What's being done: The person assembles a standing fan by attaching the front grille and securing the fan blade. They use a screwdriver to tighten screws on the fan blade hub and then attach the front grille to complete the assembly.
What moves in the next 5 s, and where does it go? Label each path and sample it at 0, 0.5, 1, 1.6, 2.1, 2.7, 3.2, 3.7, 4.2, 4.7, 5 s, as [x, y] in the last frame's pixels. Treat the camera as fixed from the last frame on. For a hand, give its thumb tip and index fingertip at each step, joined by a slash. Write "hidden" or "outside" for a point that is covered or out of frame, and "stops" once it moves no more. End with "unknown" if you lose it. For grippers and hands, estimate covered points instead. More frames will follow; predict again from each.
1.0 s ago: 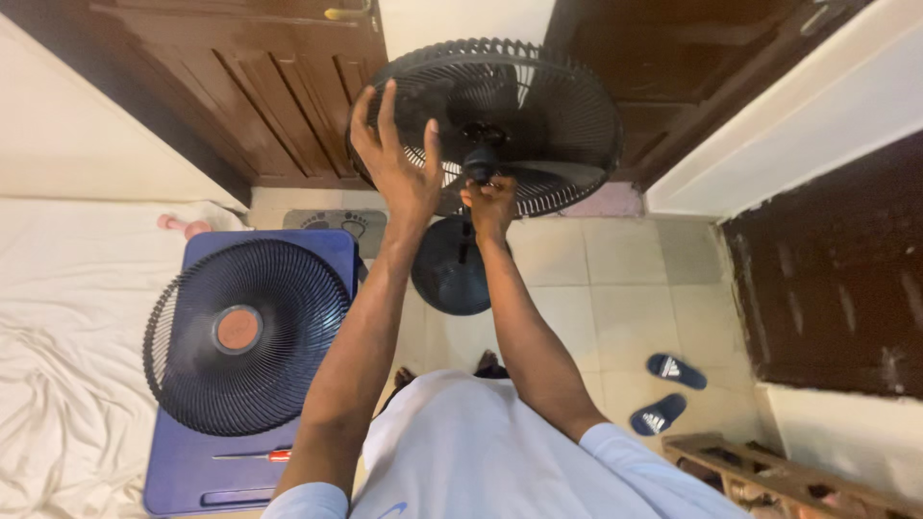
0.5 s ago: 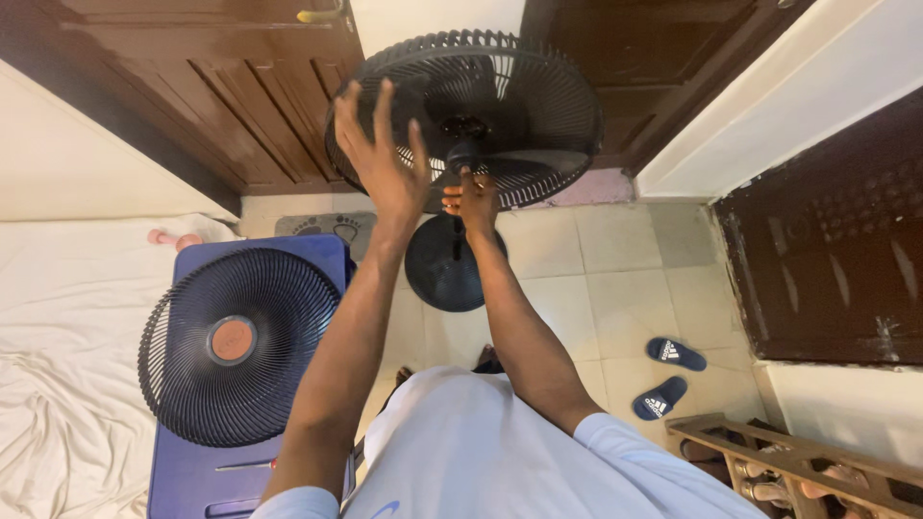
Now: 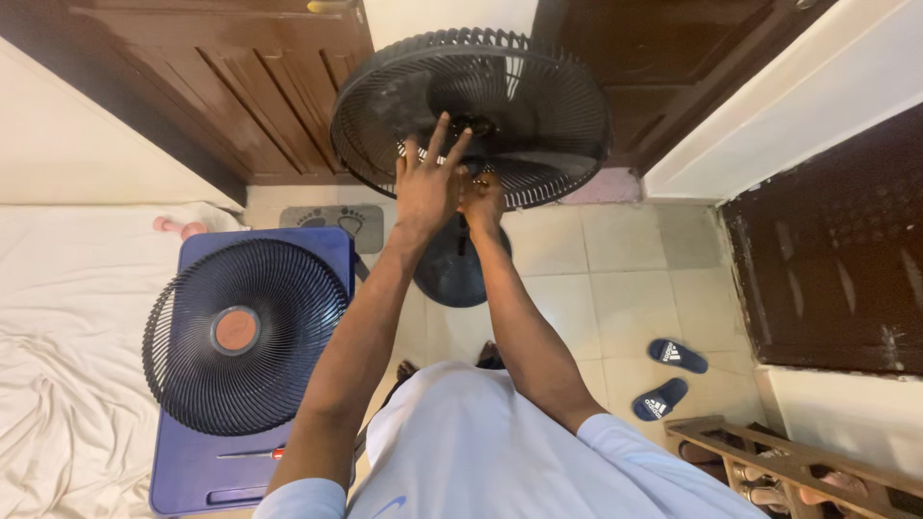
left hand: [457, 177]/[466, 133] [439, 167]/[410, 140] [446, 148]/[412, 106] [437, 195]/[399, 174] [434, 85]/[425, 32] [386, 140]/[331, 121] [383, 133]/[346, 99] [428, 107]/[407, 52] [446, 99]/[441, 47] stops
right hand: [460, 171]/[466, 181] [484, 166]/[459, 176] [486, 166]/[460, 170] [487, 167]/[459, 172] [485, 161]/[465, 172] [478, 165]/[469, 169] [483, 163]/[486, 168] [479, 164]/[465, 168] [487, 170]/[475, 170] [492, 175]/[482, 174] [508, 174]/[501, 172]

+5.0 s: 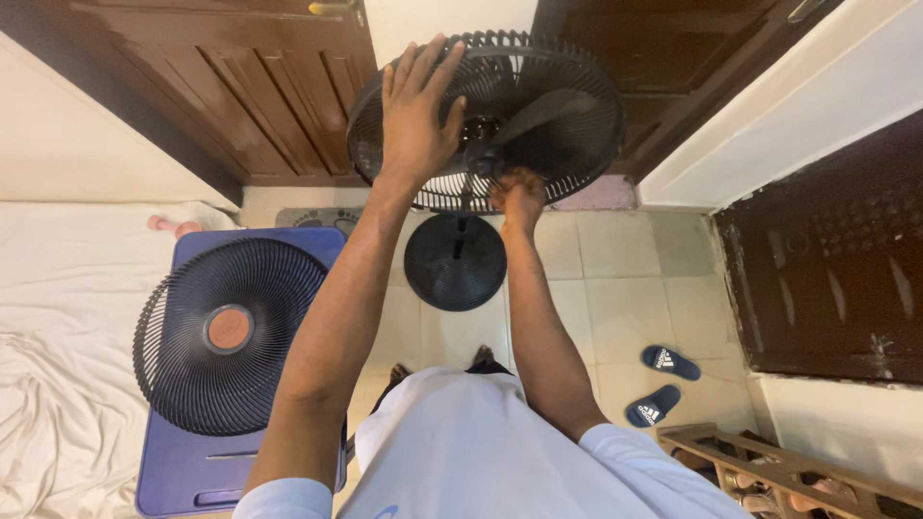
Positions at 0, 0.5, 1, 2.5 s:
left hand: [458, 99]/[459, 44] [458, 101]/[461, 47] [457, 104]/[459, 48] [403, 126]/[403, 121]
right hand: [511, 172]/[504, 171] [499, 174]/[483, 181] [494, 168]/[470, 178] [480, 167]/[467, 180]

